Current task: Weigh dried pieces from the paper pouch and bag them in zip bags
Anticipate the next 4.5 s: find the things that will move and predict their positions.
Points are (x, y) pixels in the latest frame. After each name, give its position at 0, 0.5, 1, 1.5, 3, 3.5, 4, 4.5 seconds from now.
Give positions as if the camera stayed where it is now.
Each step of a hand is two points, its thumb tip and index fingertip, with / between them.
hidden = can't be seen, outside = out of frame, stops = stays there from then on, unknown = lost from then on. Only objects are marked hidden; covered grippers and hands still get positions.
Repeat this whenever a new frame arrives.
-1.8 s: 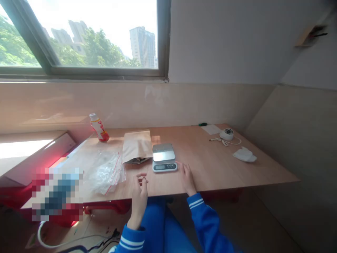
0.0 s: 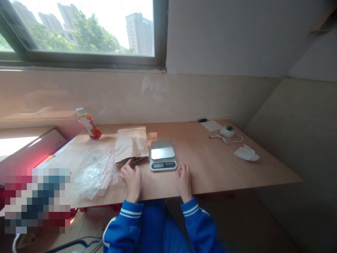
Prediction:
brown curled dried pieces: hidden hidden hidden (126, 164) (158, 145) stops
pale tan dried pieces: hidden hidden hidden (135, 158) (136, 162) (164, 151) stops
left hand: (136, 166)/(132, 160) (135, 157)/(125, 160) (133, 159)/(126, 160) (130, 165)/(126, 168) (139, 162)/(133, 159) (169, 151)/(166, 150) (132, 163)/(135, 159) (138, 158)/(139, 155)

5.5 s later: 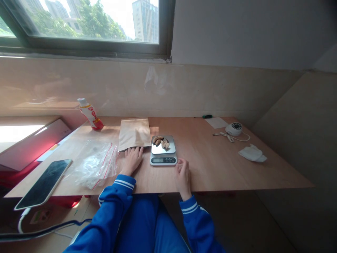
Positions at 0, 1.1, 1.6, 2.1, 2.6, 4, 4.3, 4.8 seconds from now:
dark dried piece: hidden (128, 150) (151, 147) (160, 149) (161, 149) (157, 149) (157, 150) (164, 153)
golden brown dried piece: hidden hidden hidden hidden hidden (131, 158) (135, 156) (155, 157)
left hand: (141, 150)/(140, 151) (128, 149)/(129, 148) (151, 151)/(153, 147) (161, 154)/(164, 149) (159, 151)/(163, 145) (128, 159)/(129, 161) (134, 157)/(134, 158) (151, 161)/(151, 156)
right hand: (178, 164)/(178, 161) (179, 165)/(178, 161) (178, 164)/(178, 161) (179, 164)/(178, 161) (179, 164)/(178, 161) (161, 150)/(164, 150) (158, 150)/(160, 151) (164, 152)/(169, 154)

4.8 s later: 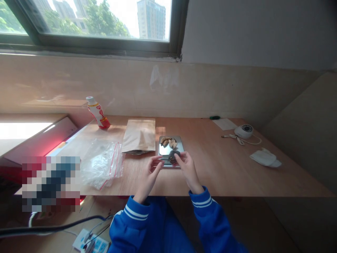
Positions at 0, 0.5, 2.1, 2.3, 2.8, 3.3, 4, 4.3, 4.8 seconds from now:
clear zip bag with red seal: hidden hidden hidden hidden hidden (105, 166) (147, 156) (149, 157) (143, 152)
dark dried piece: (174, 155) (202, 160) hidden (202, 162) (207, 162) stops
golden brown dried piece: (165, 159) (207, 158) hidden (208, 159) (205, 156) stops
left hand: (160, 162)/(160, 157) (135, 155)/(126, 149) (165, 149)/(162, 150) (164, 150)/(161, 150) (135, 153)/(133, 150) (112, 167)/(110, 163) (142, 182)/(144, 173) (150, 172)/(151, 163) (137, 152)/(136, 151)
right hand: (175, 153)/(179, 156) (203, 157)/(207, 158) unknown

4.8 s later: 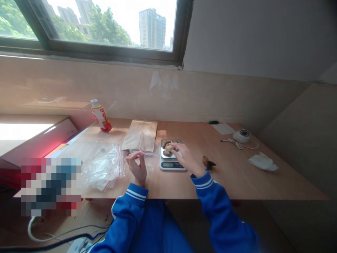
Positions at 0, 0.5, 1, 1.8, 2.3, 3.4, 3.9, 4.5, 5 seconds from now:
clear zip bag with red seal: (146, 155) (148, 159) (147, 157) (149, 162) (148, 163) (148, 161) (148, 160) (146, 162) (169, 166)
brown curled dried pieces: (166, 143) (166, 143) (166, 143) (166, 143) (166, 143) (166, 144) (178, 131) (146, 158) (164, 173)
pale tan dried pieces: (175, 146) (175, 146) (175, 146) hidden hidden (147, 155) (148, 155) (148, 157) (168, 169)
pale dried slice: (167, 152) (167, 152) (167, 152) (168, 147) (149, 165) (149, 166) (150, 163) hidden hidden
left hand: (141, 154)/(140, 153) (142, 156)/(141, 155) (139, 158)/(138, 156) (142, 159)/(141, 158) (142, 158)/(140, 157) (141, 158)/(139, 157) (140, 159)/(137, 159) (139, 164)/(137, 165) (152, 161)/(155, 154)
right hand: (173, 150)/(168, 146) (171, 152)/(168, 146) (189, 153)/(185, 148) (167, 148)/(167, 145) (169, 143)/(168, 139) (164, 145)/(162, 138) (169, 134)/(175, 127) (153, 165)/(156, 158) (187, 163)/(178, 163)

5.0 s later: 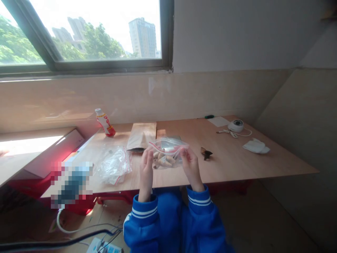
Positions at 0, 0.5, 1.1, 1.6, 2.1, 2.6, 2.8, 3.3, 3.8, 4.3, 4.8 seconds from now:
clear zip bag with red seal: (167, 155) (168, 165) (174, 167) (177, 170) (170, 169) (175, 167) (174, 166) (172, 168) stops
brown curled dried pieces: (164, 161) (167, 168) (172, 169) (173, 173) (168, 171) (173, 169) (172, 168) (170, 171) stops
pale tan dried pieces: (168, 161) (172, 171) (177, 168) (178, 172) (173, 169) (178, 167) (177, 166) (175, 169) stops
left hand: (152, 152)/(155, 147) (152, 159)/(155, 160) (155, 160)/(159, 161) (153, 160)/(154, 162) (148, 163)/(148, 165) (154, 163)/(156, 163) (154, 164)/(156, 164) (149, 165)/(149, 166) (150, 166)/(153, 162) (153, 165)/(151, 170) (153, 166)/(151, 171)
right hand: (181, 149)/(174, 151) (185, 154)/(181, 155) (198, 155)/(189, 155) (198, 157)/(194, 157) (193, 156)/(190, 157) (197, 156)/(194, 156) (197, 155)/(193, 155) (195, 157)/(191, 157) (195, 156)/(190, 152) (194, 158)/(193, 157) (194, 159)/(193, 158)

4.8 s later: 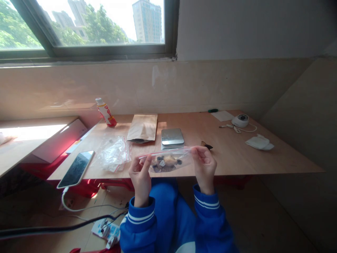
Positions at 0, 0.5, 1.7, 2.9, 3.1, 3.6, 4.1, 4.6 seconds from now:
right hand: (192, 150)/(191, 150) (190, 150)/(186, 147) (184, 154)/(182, 151) (185, 150)/(184, 147) (185, 151)/(184, 149) (186, 151)/(186, 150) (183, 151)/(181, 151) (182, 152)/(181, 153)

